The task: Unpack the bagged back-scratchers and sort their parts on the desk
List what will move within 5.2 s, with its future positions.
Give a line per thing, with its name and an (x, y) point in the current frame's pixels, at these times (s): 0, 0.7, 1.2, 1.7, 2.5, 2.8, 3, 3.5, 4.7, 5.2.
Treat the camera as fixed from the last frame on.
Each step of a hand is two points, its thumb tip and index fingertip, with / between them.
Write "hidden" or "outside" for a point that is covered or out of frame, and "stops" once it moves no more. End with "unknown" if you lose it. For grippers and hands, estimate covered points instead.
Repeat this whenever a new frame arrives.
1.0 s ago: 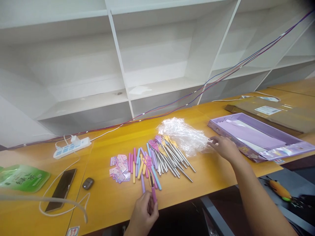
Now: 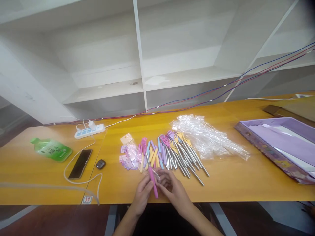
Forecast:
pink back-scratcher with metal shaft: (150, 168) (150, 176) (170, 183) (169, 184) (171, 185) (171, 188) (171, 187) (172, 187) (156, 185) (147, 178)
clear plastic sleeve bag: (140, 157) (125, 158) (120, 162) (126, 165) (128, 165) (128, 164) (128, 164) (130, 163) (127, 166) (126, 164)
left hand: (152, 179)/(158, 175) (149, 177)/(148, 168) (142, 172)/(135, 159) (143, 176)/(139, 160) (143, 178)/(144, 162) (142, 176)/(141, 161) (143, 178)/(142, 162) (149, 183)/(141, 161) (154, 185)/(157, 170) (155, 183)/(156, 171)
right hand: (158, 182)/(158, 174) (170, 185)/(164, 182) (192, 195)/(186, 190) (189, 196)/(185, 191) (192, 198)/(187, 192) (192, 199)/(185, 192) (191, 199)/(185, 192) (192, 197)/(187, 191) (176, 202)/(168, 194) (174, 199)/(172, 194)

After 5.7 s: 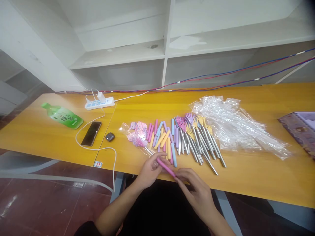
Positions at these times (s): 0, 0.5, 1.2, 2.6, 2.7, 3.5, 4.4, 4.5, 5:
pink back-scratcher with metal shaft: (157, 158) (155, 157) (153, 153) (161, 154) (160, 154) (165, 155) (146, 168) (147, 169) (151, 162)
clear plastic sleeve bag: (141, 144) (149, 152) (148, 149) (159, 148) (158, 147) (165, 149) (146, 164) (147, 166) (152, 160)
left hand: (167, 165)/(168, 155) (176, 178)/(179, 167) (162, 163)/(169, 159) (168, 177)/(170, 161) (167, 175)/(170, 160) (166, 179)/(173, 164) (144, 144)/(138, 134) (146, 147)/(140, 136) (151, 150)/(145, 138)
right hand: (179, 179)/(175, 177) (173, 175)/(168, 172) (174, 174)/(165, 167) (169, 170)/(173, 171) (167, 171)/(171, 177) (167, 172)/(166, 183) (148, 196)/(150, 204) (150, 189)/(152, 199) (150, 186)/(152, 181)

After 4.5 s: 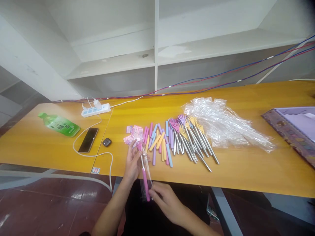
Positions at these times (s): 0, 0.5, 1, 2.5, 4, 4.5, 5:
pink back-scratcher with metal shaft: (144, 170) (148, 163) (148, 169) (131, 167) (148, 178) (147, 178) (151, 180)
clear plastic sleeve bag: (144, 167) (148, 161) (148, 167) (130, 163) (148, 174) (149, 175) (152, 175)
small pink label card: hidden hidden hidden (135, 131) (156, 148) (173, 148) (171, 147)
left hand: (142, 149)/(137, 139) (147, 150)/(141, 140) (147, 152)/(140, 140) (132, 151)/(125, 141) (156, 165)/(151, 147) (157, 172)/(156, 151) (159, 165)/(162, 152)
right hand: (148, 189)/(150, 199) (148, 186)/(150, 182) (142, 191)/(146, 190) (139, 136)/(139, 131) (162, 152)/(157, 151) (175, 146)/(173, 151) (174, 148)/(172, 152)

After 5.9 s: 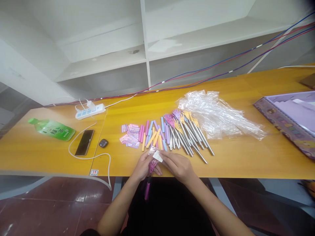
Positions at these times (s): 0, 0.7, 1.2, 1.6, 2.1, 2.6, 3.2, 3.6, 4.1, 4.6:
small pink label card: (158, 156) (159, 165) (159, 161) (160, 159) (161, 156) (161, 162) (167, 157) (166, 155) (162, 157) (161, 155)
left hand: (155, 153)/(159, 151) (153, 152)/(157, 152) (154, 154)/(159, 154) (157, 156)/(161, 150) (158, 157)/(160, 158) (159, 154)/(160, 165) (157, 154)/(162, 158) stops
right hand: (165, 160)/(157, 155) (163, 167)/(158, 166) (165, 164)/(158, 159) (164, 162)/(159, 157) (165, 158)/(163, 158) (166, 167)/(163, 167) (170, 157)/(173, 162) (169, 154)/(170, 157) (167, 157)/(162, 152) (166, 154)/(165, 152)

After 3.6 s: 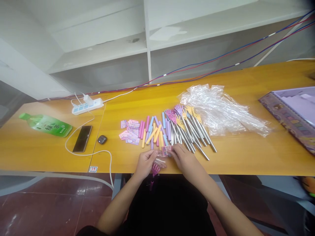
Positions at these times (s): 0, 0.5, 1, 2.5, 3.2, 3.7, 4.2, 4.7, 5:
left hand: (158, 151)/(162, 154) (158, 150)/(161, 157) (157, 150)/(161, 156) (157, 151)/(161, 155) (168, 163)/(165, 154) (167, 161)/(165, 152) (167, 163)/(164, 147) (167, 163)/(164, 148) (168, 166)/(166, 150)
right hand: (170, 151)/(171, 154) (168, 154)/(163, 149) (168, 151)/(166, 149) (168, 153)/(164, 151) (172, 146)/(170, 146) (172, 148)/(170, 148) (171, 150)/(168, 148) (171, 151)/(166, 152) (174, 148)/(168, 150)

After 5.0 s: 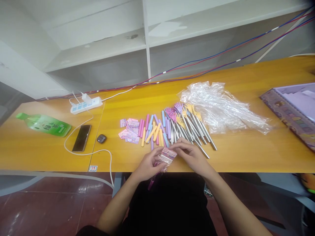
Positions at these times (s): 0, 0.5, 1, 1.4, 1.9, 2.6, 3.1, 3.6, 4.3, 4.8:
clear plastic sleeve bag: (157, 171) (157, 170) (157, 170) (157, 170) (157, 169) (156, 170) (156, 170) (156, 170) (155, 169) (149, 172)
small pink label card: (169, 154) (166, 154) (166, 154) (164, 152) (164, 152) (164, 154) (164, 153) (160, 151) (159, 152) (147, 146)
left hand: (167, 164)/(166, 149) (165, 162)/(163, 148) (167, 163)/(164, 149) (165, 160)/(162, 147) (165, 162)/(161, 143) (165, 162)/(163, 145) (165, 161)/(161, 143) (165, 159)/(165, 153) (164, 157)/(162, 152) (145, 144)/(150, 144)
right hand: (174, 147)/(168, 149) (174, 148)/(169, 151) (175, 148)/(171, 152) (173, 150)/(168, 150) (173, 148)/(169, 149) (176, 151)/(171, 153) (173, 148)/(171, 142) (166, 155)/(164, 153) (156, 191)/(158, 188) (148, 185)/(152, 193)

